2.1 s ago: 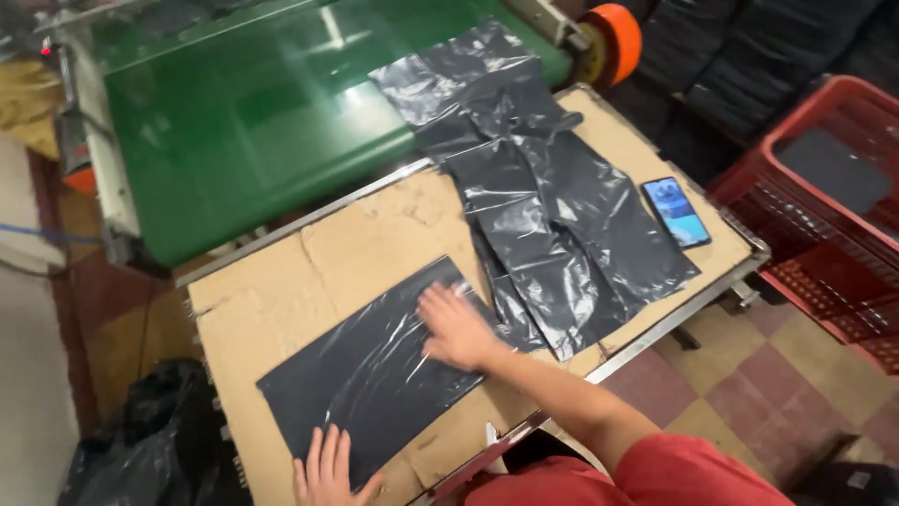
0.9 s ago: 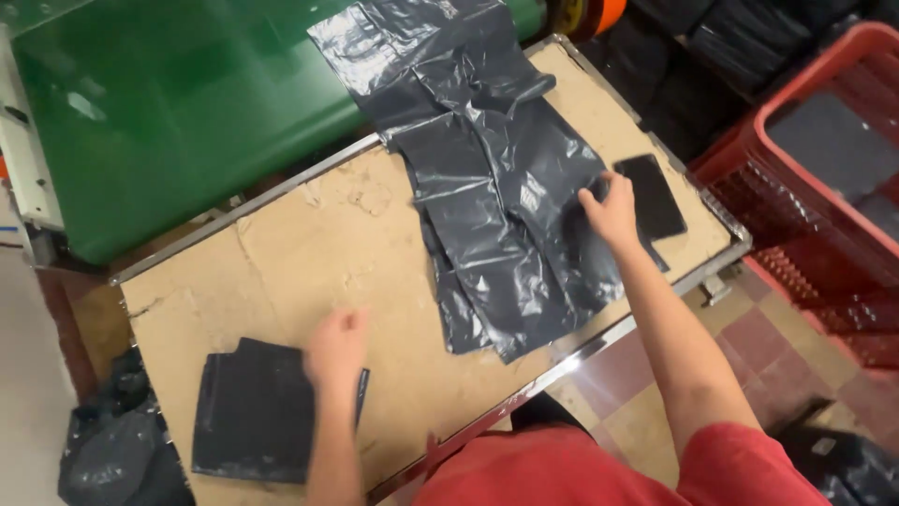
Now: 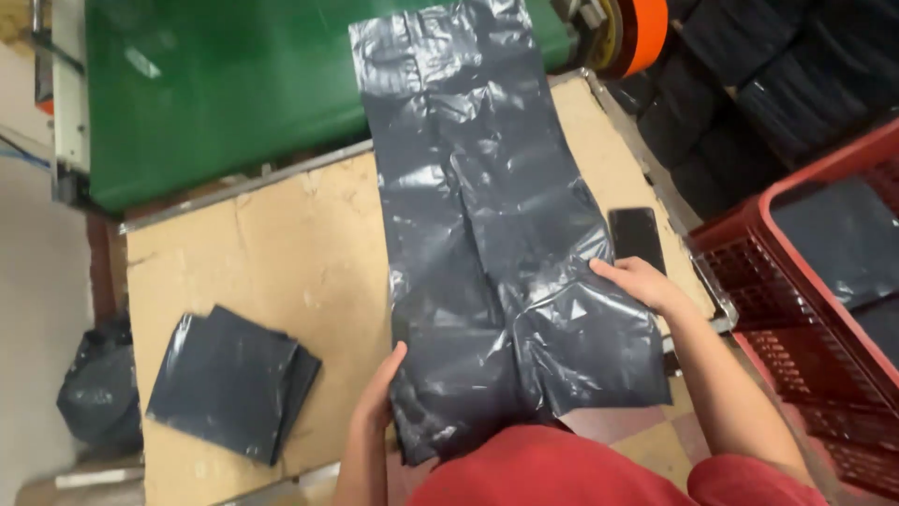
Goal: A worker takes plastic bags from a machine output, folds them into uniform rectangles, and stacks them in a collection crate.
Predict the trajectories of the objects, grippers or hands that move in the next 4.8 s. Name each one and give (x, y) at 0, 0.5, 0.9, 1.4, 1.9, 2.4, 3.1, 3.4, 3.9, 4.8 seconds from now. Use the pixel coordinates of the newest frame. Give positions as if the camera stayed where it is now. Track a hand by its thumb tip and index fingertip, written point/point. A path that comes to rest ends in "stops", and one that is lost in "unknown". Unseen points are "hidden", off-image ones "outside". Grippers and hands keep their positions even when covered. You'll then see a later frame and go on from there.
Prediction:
black plastic bag: (492, 232) (504, 307) (516, 376) (472, 221) (474, 202) (472, 240) (472, 228) (478, 238) (475, 274) (473, 299)
left hand: (411, 333)/(418, 344) (426, 399)/(432, 394) (423, 486)/(394, 499) (354, 175)/(380, 176) (415, 315)/(398, 327) (439, 331)/(427, 307) (429, 221)/(409, 195) (474, 223)/(463, 196) (354, 218)/(403, 224) (424, 370)/(404, 318)
right hand: (589, 268)/(602, 289) (630, 352)/(599, 319) (681, 434)/(673, 362) (571, 122)/(529, 142) (580, 264)/(606, 247) (541, 323)/(538, 307) (531, 167)/(548, 142) (515, 156)/(517, 104) (558, 272)/(552, 266) (525, 258)/(546, 223)

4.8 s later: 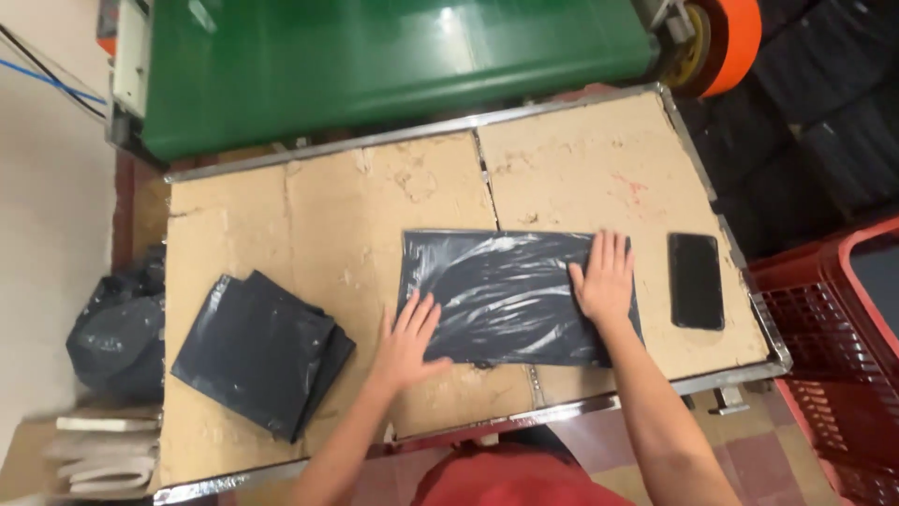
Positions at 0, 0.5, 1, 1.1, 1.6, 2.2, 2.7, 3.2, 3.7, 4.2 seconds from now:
black plastic bag: (261, 354) (261, 354) (261, 354) (261, 354) (281, 338) (259, 357) hidden hidden hidden hidden
black plastic bag: (517, 298) (543, 318) (574, 305) (575, 300) (575, 301) (441, 278) (320, 324) (318, 346) (624, 302) outside
left hand: (451, 363)/(439, 308) (511, 296)/(507, 331) (519, 271)/(486, 261) (521, 263)/(515, 259) (192, 315)/(167, 319) (183, 313)/(188, 296) (199, 339)/(180, 335) (256, 334)/(245, 312) (596, 340)/(594, 320) (628, 390)/(629, 397)
right hand: (569, 265)/(597, 232) (560, 389)/(572, 408) (642, 326)/(642, 331) (633, 298)/(659, 263) (579, 292)/(583, 290) (401, 285)/(403, 273) (301, 312)/(302, 303) (301, 343)/(300, 318) (727, 347)/(738, 325) outside

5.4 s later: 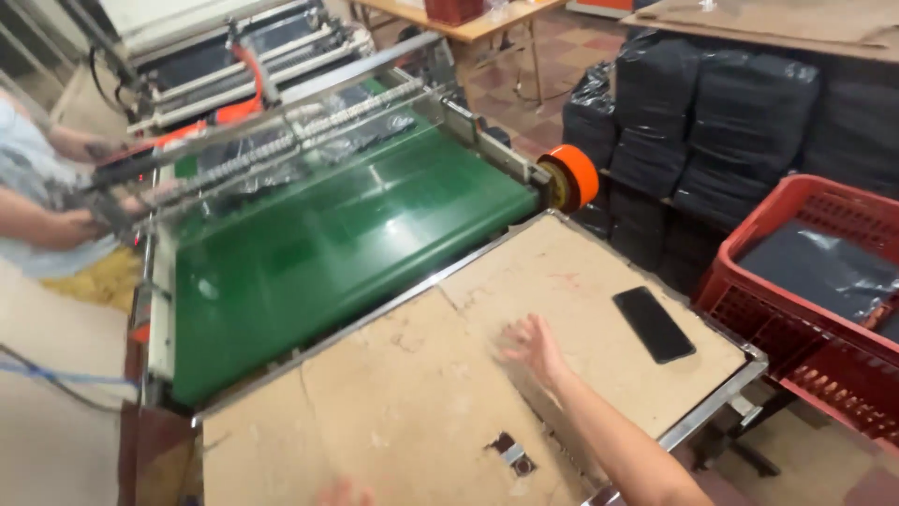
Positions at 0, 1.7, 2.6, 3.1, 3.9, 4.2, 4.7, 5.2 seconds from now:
black plastic bag: hidden (215, 161) (267, 274) (264, 379) (308, 450) (309, 450) (288, 448) outside
black plastic bag: hidden (316, 119) (409, 193) (489, 276) stops
left hand: (320, 501)/(329, 472) (343, 413)/(340, 416) (279, 353)/(295, 352) (303, 498)/outside outside outside outside outside
right hand: (530, 318)/(524, 313) (489, 400)/(510, 350) (451, 241)/(445, 257) (442, 371)/(420, 406) (452, 456)/(460, 467) (466, 471)/(473, 478) (395, 461)/(379, 445) (509, 474)/(500, 479)

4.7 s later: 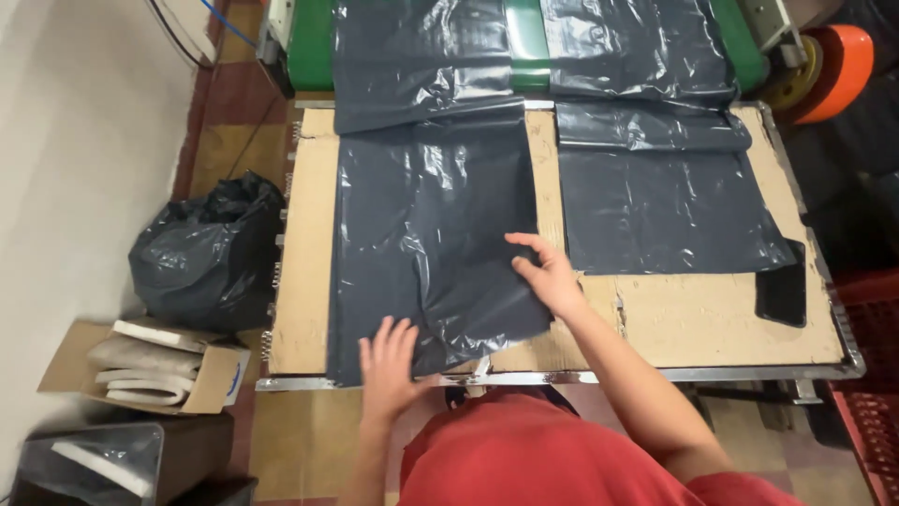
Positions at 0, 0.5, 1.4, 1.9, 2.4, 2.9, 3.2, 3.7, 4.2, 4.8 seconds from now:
black plastic bag: (435, 190) (474, 270) (464, 189) (461, 182) (458, 224) (462, 231) (468, 260) (493, 251) (416, 253) (438, 236)
left hand: (439, 380)/(412, 331) (350, 457)/(320, 450) (362, 164)/(352, 171) (429, 168)/(442, 174) (327, 191)/(360, 193) (408, 320)/(395, 313) (469, 323)/(459, 323) (437, 236)/(436, 248) (374, 232)/(351, 227) (602, 233)/(624, 209)
right hand: (520, 261)/(513, 238) (686, 344)/(664, 340) (522, 122)/(532, 123) (498, 98)/(500, 91) (545, 250)/(543, 247) (485, 298)/(473, 271) (464, 344)/(454, 334) (528, 290)/(521, 294) (580, 268)/(608, 240) (624, 245)/(627, 248)

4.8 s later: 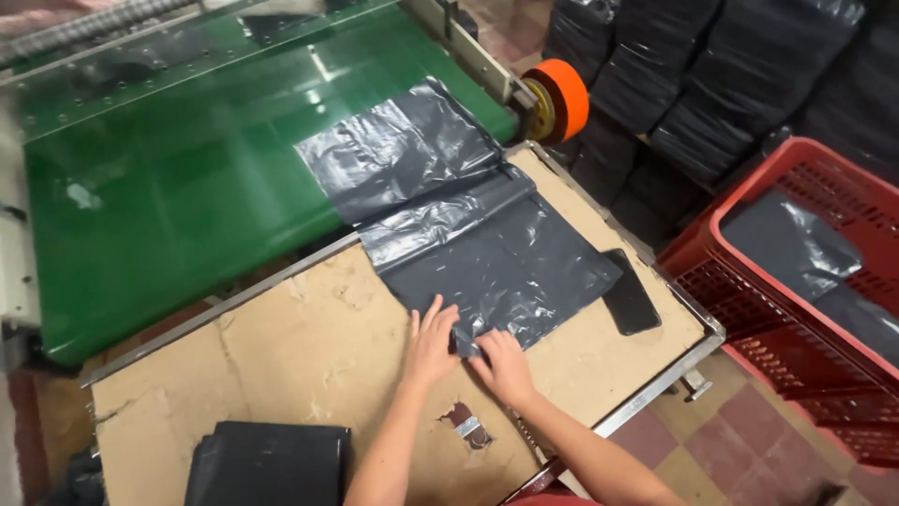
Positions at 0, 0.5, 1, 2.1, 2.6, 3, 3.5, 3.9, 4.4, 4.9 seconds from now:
black plastic bag: (457, 218) (487, 268) (501, 367) (468, 314) (481, 352) (482, 358) (488, 362) (487, 354) (516, 383) (541, 370)
left hand: (450, 348)/(456, 316) (539, 432)/(553, 434) outside (411, 266)/(387, 247) (355, 298)/(409, 296) (380, 348)/(359, 343) (465, 362)/(436, 333) (454, 446)/(436, 405) (512, 399)/(504, 422) (479, 356)/(465, 364)
right hand: (471, 357)/(477, 355) (525, 394)/(529, 389) (801, 481)/(771, 460) (493, 214)/(513, 200) (548, 297)/(546, 289) (601, 353)/(575, 346) (490, 331)/(492, 292) (481, 410)/(478, 355) (531, 462)/(526, 464) (582, 406)/(579, 413)

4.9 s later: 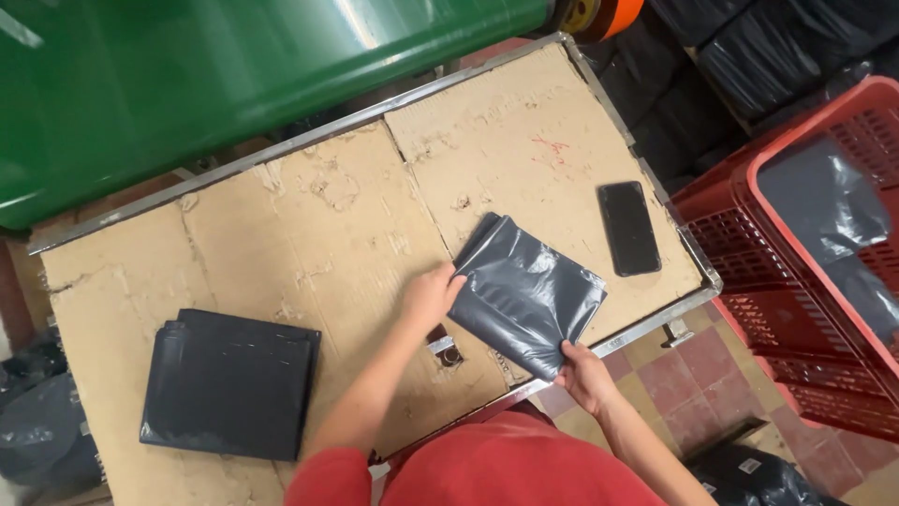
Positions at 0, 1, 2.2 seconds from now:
black plastic bag: (525, 297) (230, 386) (411, 361)
left hand: (465, 280)/(449, 285) (147, 399)/(118, 418) (368, 316)/(283, 274)
right hand: (561, 340)/(557, 346) (294, 375)/(300, 368) (453, 338)/(453, 310)

